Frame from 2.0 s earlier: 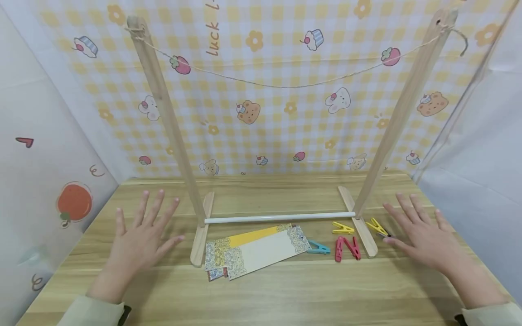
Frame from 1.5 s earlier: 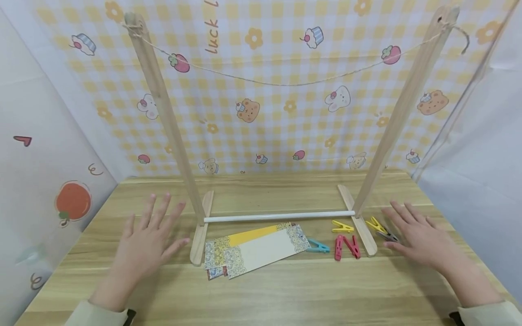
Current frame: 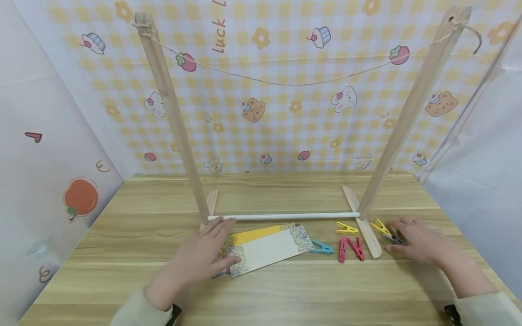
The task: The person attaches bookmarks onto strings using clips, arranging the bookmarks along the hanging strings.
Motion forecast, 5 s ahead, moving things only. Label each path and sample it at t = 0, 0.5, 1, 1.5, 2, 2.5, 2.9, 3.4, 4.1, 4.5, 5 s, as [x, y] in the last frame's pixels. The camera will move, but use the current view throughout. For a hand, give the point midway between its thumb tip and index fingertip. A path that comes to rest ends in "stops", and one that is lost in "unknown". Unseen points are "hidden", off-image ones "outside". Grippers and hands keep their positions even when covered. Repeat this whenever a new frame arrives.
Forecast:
gray clip: [394, 238] [394, 238] [394, 237] [393, 235] [391, 236] [393, 237] [394, 237] [394, 235] [394, 227] [391, 224] [382, 224]
left hand: [235, 239] [246, 244] [251, 249] [251, 254] [252, 255] [253, 255] [250, 256] [248, 255] [251, 252] stops
right hand: [385, 238] [386, 241] [385, 242] [386, 239] [387, 239] [390, 241] [391, 240] [390, 234] [389, 229] [385, 227] [375, 227]

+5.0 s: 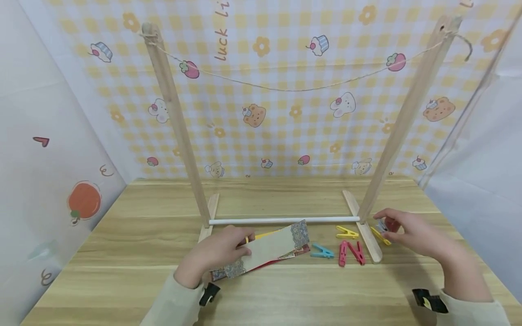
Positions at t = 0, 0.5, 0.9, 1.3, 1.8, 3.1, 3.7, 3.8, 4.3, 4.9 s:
cream bookmark with patterned ends: [266, 249] [266, 241] [258, 224] [250, 213] [238, 193] [206, 148] [198, 137] [195, 134] [195, 130] [196, 129]
gray clip: [382, 226] [377, 226] [373, 221] [346, 211] [325, 188] [269, 129] [234, 95] [230, 90] [220, 67] [208, 56]
left hand: [250, 252] [247, 244] [238, 233] [226, 226] [214, 210] [191, 172] [186, 161] [185, 159] [185, 156] [187, 156]
right hand: [375, 230] [370, 228] [365, 224] [340, 214] [319, 189] [264, 129] [229, 94] [226, 88] [214, 63] [203, 50]

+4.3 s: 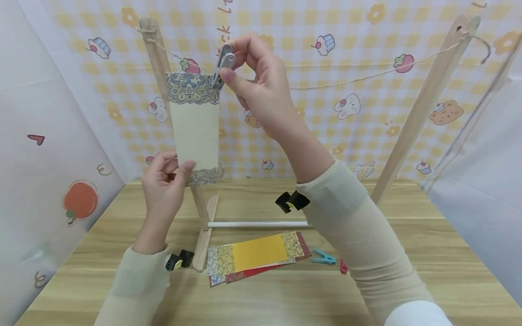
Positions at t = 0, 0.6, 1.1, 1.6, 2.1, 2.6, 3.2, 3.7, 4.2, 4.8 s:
gray clip: [223, 66] [211, 53] [201, 52] [198, 61] [197, 64] [191, 73] stops
left hand: [185, 158] [188, 158] [189, 157] [189, 157] [190, 157] [187, 162] [192, 190] [207, 207] [241, 221] [260, 232]
right hand: [216, 63] [205, 49] [194, 47] [189, 55] [187, 51] [200, 57] [256, 99] [315, 167] [337, 200] [344, 215]

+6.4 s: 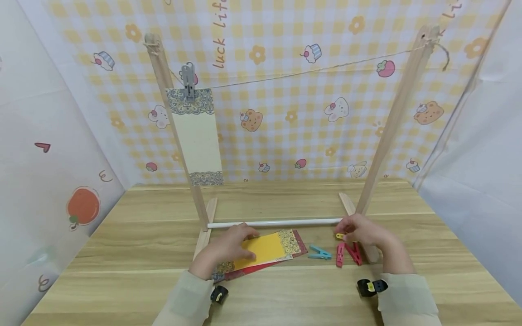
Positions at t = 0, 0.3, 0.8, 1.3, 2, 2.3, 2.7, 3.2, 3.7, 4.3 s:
yellow bookmark with patterned ends: [258, 251] [258, 251] [259, 251] [259, 249] [257, 258] [256, 257] [258, 256] [259, 254] [256, 251] [250, 237]
yellow clip: [343, 236] [345, 239] [347, 238] [346, 235] [341, 231] [337, 226] [333, 217] [329, 209] [324, 204] [318, 201]
left hand: [255, 250] [256, 253] [255, 252] [254, 253] [254, 254] [253, 255] [256, 255] [253, 255] [254, 252] [244, 238]
right hand: [338, 240] [340, 242] [340, 240] [339, 235] [333, 223] [330, 219] [327, 213] [324, 203] [319, 198] [312, 196]

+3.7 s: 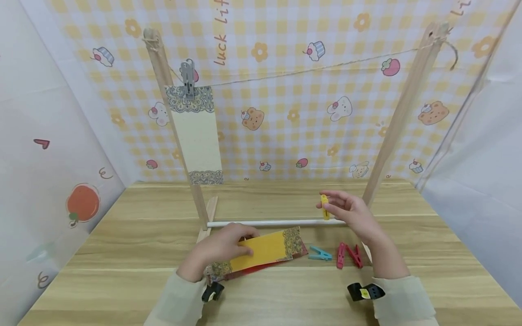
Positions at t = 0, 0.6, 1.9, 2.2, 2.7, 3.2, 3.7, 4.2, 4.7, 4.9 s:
yellow bookmark with patterned ends: [256, 252] [250, 238] [233, 191] [228, 186] [223, 175] [219, 165] [218, 157] [218, 150] stops
yellow clip: [325, 206] [319, 204] [286, 178] [274, 170] [260, 149] [247, 130] [235, 108] [227, 91] [224, 82] [222, 78]
left hand: [254, 252] [244, 239] [220, 199] [216, 191] [211, 180] [209, 173] [207, 165] [209, 160] stops
right hand: [320, 199] [313, 197] [280, 173] [268, 162] [254, 144] [240, 126] [228, 101] [222, 87] [217, 74] [216, 69]

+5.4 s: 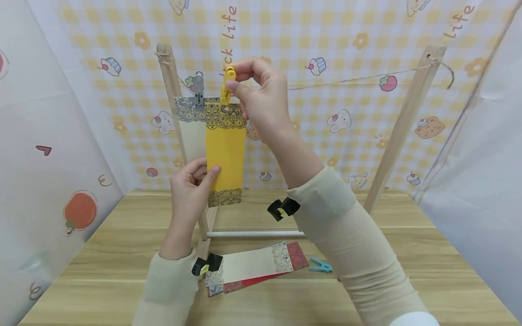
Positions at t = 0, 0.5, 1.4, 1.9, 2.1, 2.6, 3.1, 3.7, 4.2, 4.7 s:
yellow clip: [228, 86] [229, 93] [228, 100] stops
left hand: [214, 164] [217, 163] [216, 168] [213, 185] [213, 193] [212, 206] [228, 224] [246, 240] [248, 251] [247, 255]
right hand: [222, 75] [223, 83] [226, 83] [245, 94] [256, 106] [282, 143] [325, 178] [377, 207] [381, 218] [372, 238]

